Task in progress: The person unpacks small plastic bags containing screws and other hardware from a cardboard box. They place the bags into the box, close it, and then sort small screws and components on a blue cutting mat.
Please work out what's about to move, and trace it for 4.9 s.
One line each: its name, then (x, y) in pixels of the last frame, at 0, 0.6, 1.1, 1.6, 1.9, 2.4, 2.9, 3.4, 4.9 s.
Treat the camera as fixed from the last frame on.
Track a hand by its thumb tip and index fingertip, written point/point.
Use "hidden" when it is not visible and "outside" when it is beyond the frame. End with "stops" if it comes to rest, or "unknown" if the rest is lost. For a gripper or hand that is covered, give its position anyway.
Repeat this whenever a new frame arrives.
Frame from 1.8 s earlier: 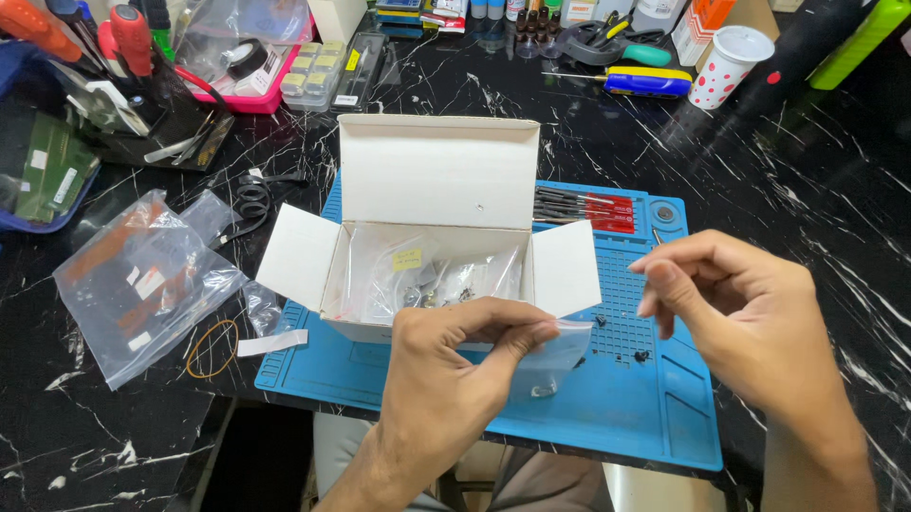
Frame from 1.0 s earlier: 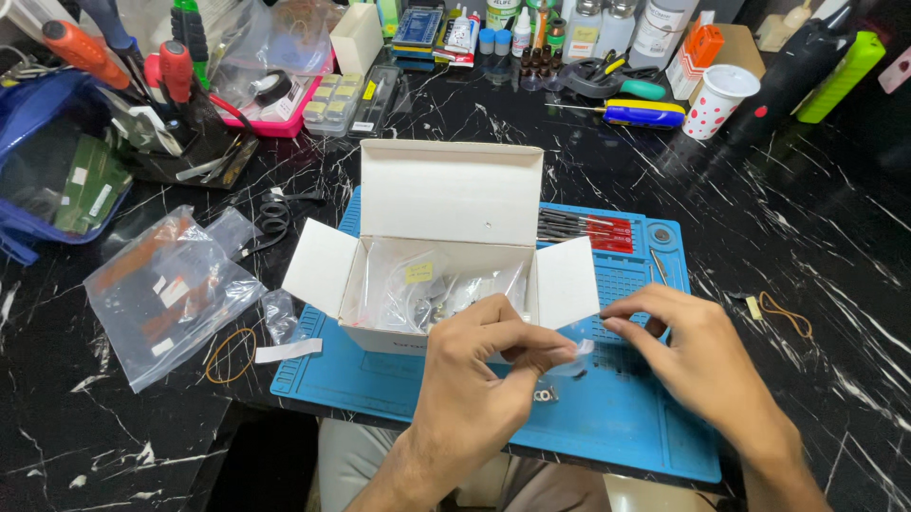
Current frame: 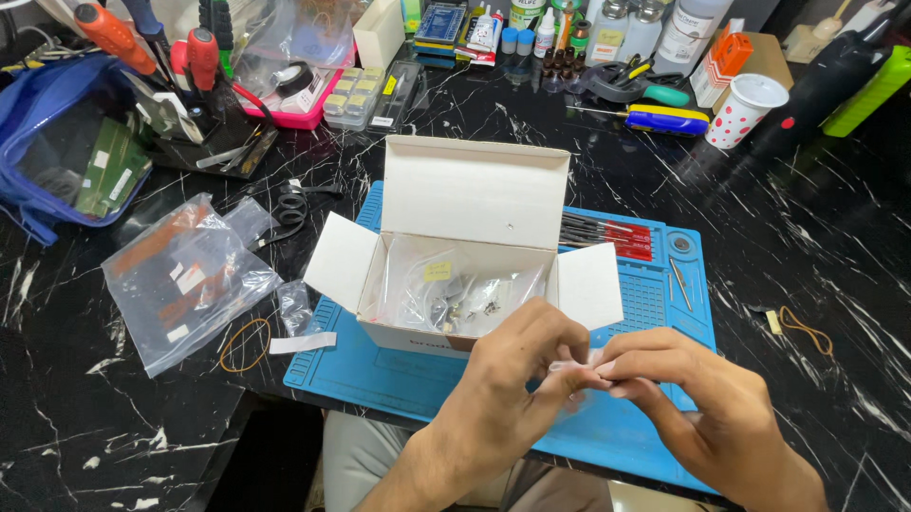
small clear zip bag with red seal: (581, 380) (590, 382) (598, 382) (584, 384) (583, 379) (590, 379) (581, 371) (577, 359) (563, 347)
left hand: (596, 368)/(579, 365) (588, 380)/(589, 368) (579, 383)/(580, 388) (568, 374)/(582, 380) (582, 366)/(570, 371) (572, 386)/(599, 382) (575, 383)/(560, 388) (566, 375)/(565, 370) (546, 334)/(558, 315)
right hand: (619, 387)/(608, 372) (636, 405)/(616, 386) (638, 402)/(626, 379) (620, 415)/(606, 401) (622, 415)/(605, 399) (619, 406)/(607, 390) (599, 398)/(582, 374) (605, 389)/(572, 354) (594, 338)/(603, 315)

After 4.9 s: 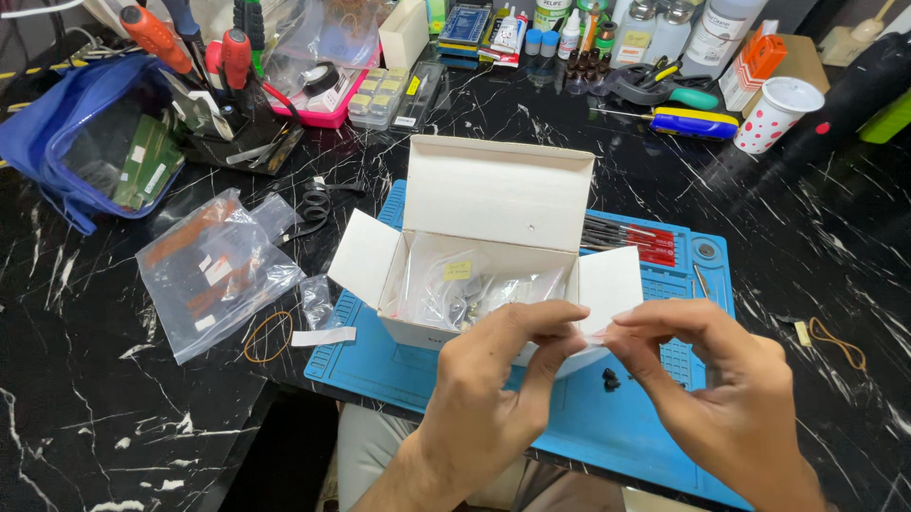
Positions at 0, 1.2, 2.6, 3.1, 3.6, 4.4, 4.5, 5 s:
small clear zip bag with red seal: (584, 350) (558, 311) (505, 302) stops
clear hardware bag with yellow label: (448, 286) (448, 286) (450, 274) (445, 263) (451, 259) (443, 266) (443, 266) (453, 275)
left hand: (567, 336)/(580, 318) (531, 338)/(544, 351) (468, 312)/(442, 303) (526, 382)/(448, 332) (490, 369)/(479, 304) (506, 387)/(456, 335) (501, 379)/(457, 337) (492, 374)/(446, 312)
right hand: (615, 342)/(626, 319) (558, 288)/(544, 281) (483, 261)/(466, 254) (468, 250)/(493, 259) (487, 235)/(493, 241) (493, 257)/(505, 274) (490, 259)/(502, 275) (499, 292)/(471, 279)

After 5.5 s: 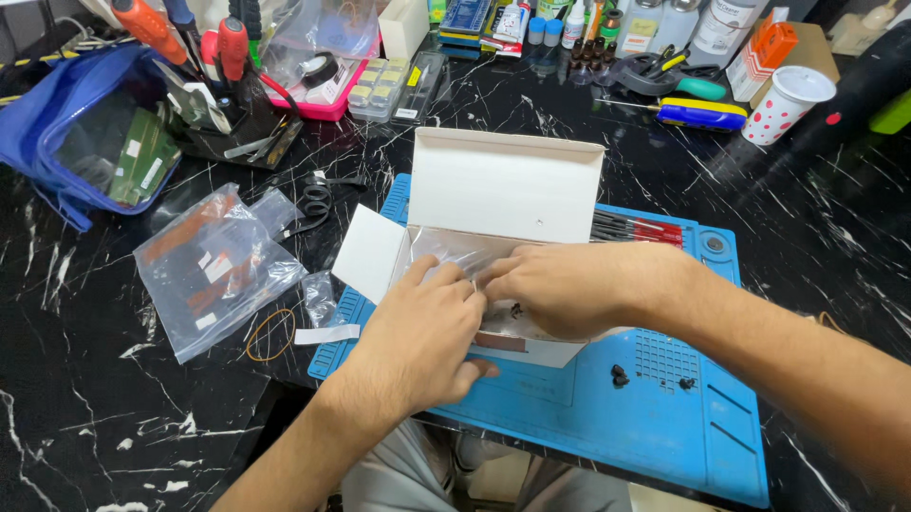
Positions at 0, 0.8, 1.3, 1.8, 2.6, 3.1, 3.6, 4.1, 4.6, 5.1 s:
small clear zip bag with red seal: (512, 313) (496, 297) (470, 285) (484, 289) (493, 273) (483, 256) (490, 259) (496, 265) (503, 261) (489, 253)
clear hardware bag with yellow label: (458, 259) (440, 256) (437, 255) (435, 255) (431, 257) (424, 254) stops
clear bag of metal parts with yellow label: (545, 322) (545, 322) (545, 322) (545, 322) (531, 318) (530, 304) (535, 304) (539, 308) (543, 306) (520, 313)
left hand: (486, 370)/(470, 313) (484, 371)/(456, 326) (482, 383)/(442, 329) (506, 374)/(493, 291) (523, 393)/(477, 320) (531, 385)/(523, 248) (531, 391)/(522, 270) (532, 396)/(535, 297) (539, 393)/(501, 303) (530, 384)/(498, 292)
right hand: (499, 328)/(481, 320) (547, 303)/(533, 314) (490, 261)/(500, 259) (518, 291)/(519, 289) (566, 323)/(541, 305) (558, 281)/(553, 291) (582, 269)/(553, 285) (585, 269)/(555, 287) (579, 279)/(566, 293) (548, 293)/(544, 304)

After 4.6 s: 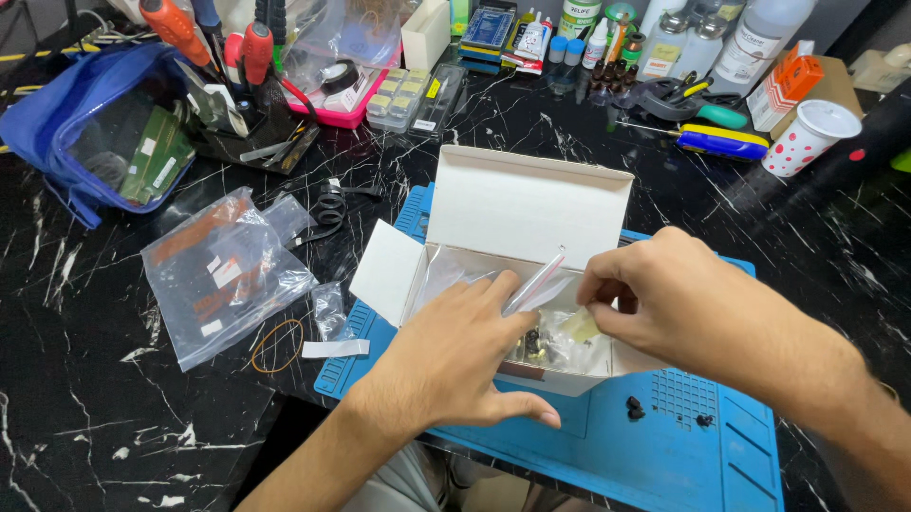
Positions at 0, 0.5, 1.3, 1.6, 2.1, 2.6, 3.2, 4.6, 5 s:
small clear zip bag with red seal: (535, 290) (520, 283) (514, 286) (507, 282) (509, 289) (509, 287) (527, 294) (538, 326) (538, 326)
clear hardware bag with yellow label: (447, 276) (449, 271) (452, 274) (453, 274) (452, 273) (457, 272) (462, 272) (482, 309) (482, 309)
clear bag of metal parts with yellow label: (567, 336) (539, 339) (553, 340) stops
left hand: (562, 429)/(523, 329) (553, 419)/(521, 317) (548, 436)/(522, 322) (547, 435)/(544, 324) (539, 440)/(513, 356) (540, 435)/(516, 354) (557, 443)/(535, 345) (600, 424)/(510, 351) (639, 446)/(674, 437)
right hand: (605, 310)/(591, 323) (570, 320)/(565, 331) (566, 301)/(560, 316) (545, 304)/(552, 308) (580, 324)/(565, 322) (547, 308)/(528, 314) (579, 308)/(556, 311) (577, 327)/(547, 308) (734, 384)/(725, 364)

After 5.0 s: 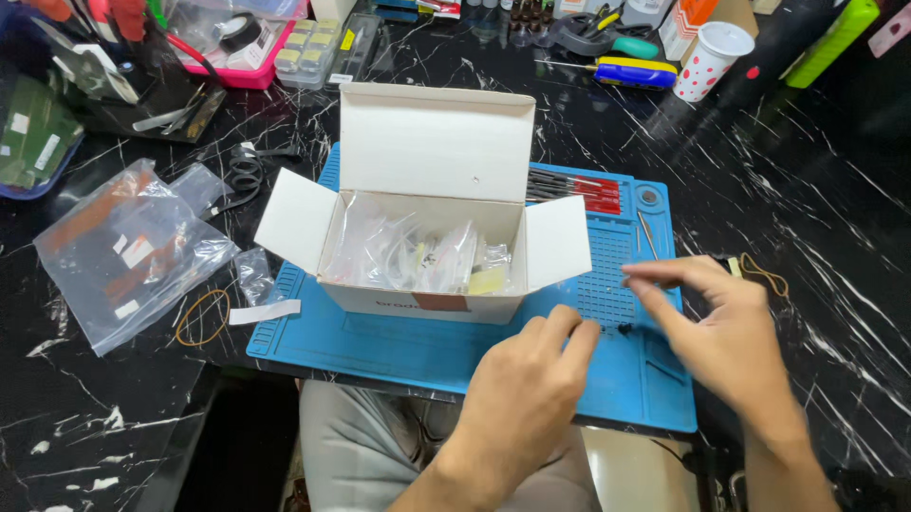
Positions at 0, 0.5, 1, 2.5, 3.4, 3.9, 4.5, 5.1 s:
small black plastic part: (625, 329) (617, 324) (650, 332) hidden (628, 305) stops
black rubber pieces: hidden hidden hidden (558, 356) (579, 353) (563, 351) stops
left hand: (555, 354)/(583, 340) (546, 356)/(567, 338) (578, 346)/(574, 320) (592, 363)/(577, 346) (610, 353)/(595, 343) (377, 259)/(334, 217) (423, 265)/(389, 223) (487, 269)/(360, 202)
right hand: (635, 286)/(627, 269) (627, 339)/(620, 320) (655, 343)/(665, 327) (617, 322)/(613, 321) (654, 353)/(634, 354) (550, 317)/(541, 322) (497, 269)/(488, 261) (522, 111)/(518, 119)

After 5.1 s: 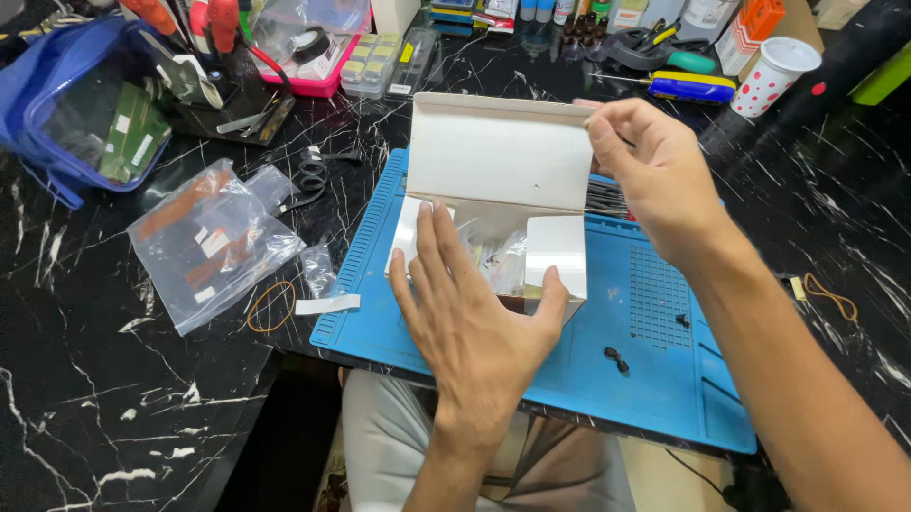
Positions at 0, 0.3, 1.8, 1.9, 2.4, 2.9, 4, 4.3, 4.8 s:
left hand: (552, 275)/(438, 206) (552, 273)/(406, 236) (458, 270)/(469, 235) (457, 273)/(481, 234) (463, 273)/(482, 242) (443, 279)/(484, 252) (436, 289)/(417, 251) (439, 292)/(424, 262) (425, 278)/(424, 277)
right hand: (594, 126)/(588, 133) (535, 270)/(535, 271) (554, 288)/(535, 275) (552, 286)/(535, 273) (547, 283)/(533, 274) (546, 283)/(530, 271) (483, 299)/(482, 301) (470, 296)/(466, 297) (437, 290)/(433, 295)

